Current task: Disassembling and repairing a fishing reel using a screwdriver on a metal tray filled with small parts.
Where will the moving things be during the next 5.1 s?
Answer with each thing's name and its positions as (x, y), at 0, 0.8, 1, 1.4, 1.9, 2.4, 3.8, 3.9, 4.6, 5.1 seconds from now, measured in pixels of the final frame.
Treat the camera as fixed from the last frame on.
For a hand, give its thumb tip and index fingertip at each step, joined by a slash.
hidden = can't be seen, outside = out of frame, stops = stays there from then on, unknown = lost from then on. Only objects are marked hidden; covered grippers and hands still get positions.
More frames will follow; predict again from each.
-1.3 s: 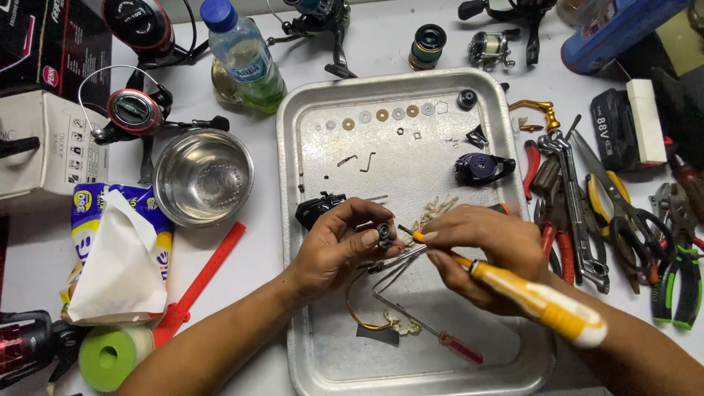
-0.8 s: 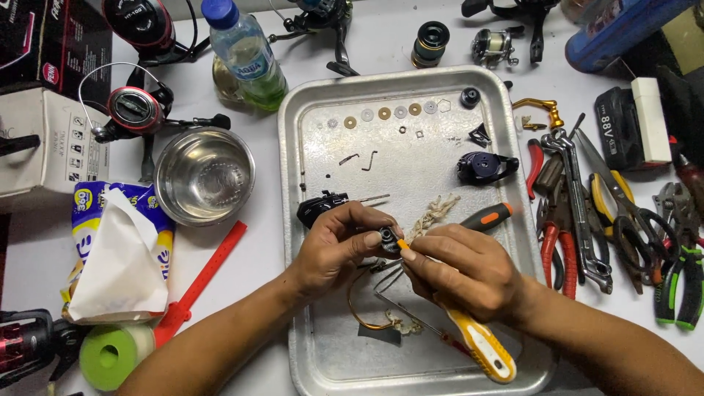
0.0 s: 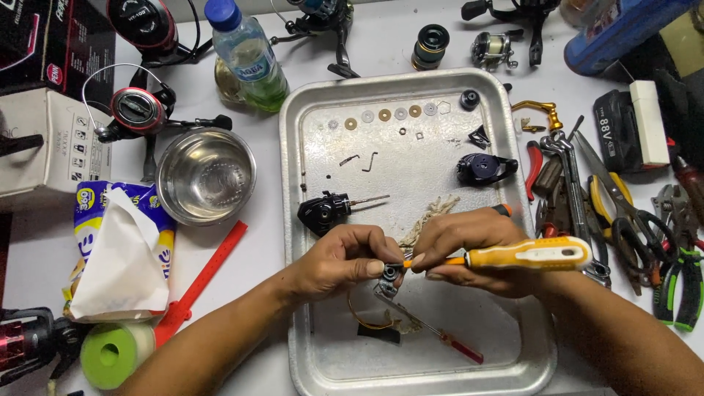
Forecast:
yellow and white screwdriver: (500, 257) (505, 280) (506, 275) (501, 263) (488, 218) (490, 283) (488, 319) (478, 328) (451, 300) (455, 310)
small black reel part: (391, 274) (389, 264) (387, 261) (387, 257) (386, 248) (386, 239) (387, 236) (388, 238) hidden hidden
left hand: (383, 267)/(389, 264) (383, 258)/(391, 248) (381, 252)/(392, 242) (382, 247)/(393, 243) (380, 238)/(390, 235) (378, 233)/(390, 223) (392, 243)/(401, 231) (395, 240)/(404, 228) (387, 237)/(399, 227) (400, 252)/(407, 234)
right hand: (426, 271)/(422, 271) (422, 276)/(419, 270) (424, 269)/(419, 265) (424, 260)/(419, 258) (431, 239)/(425, 237) (415, 262)/(408, 258) (445, 289)/(440, 277) (452, 290)/(445, 291) (424, 272)/(424, 271) (435, 278)/(438, 272)

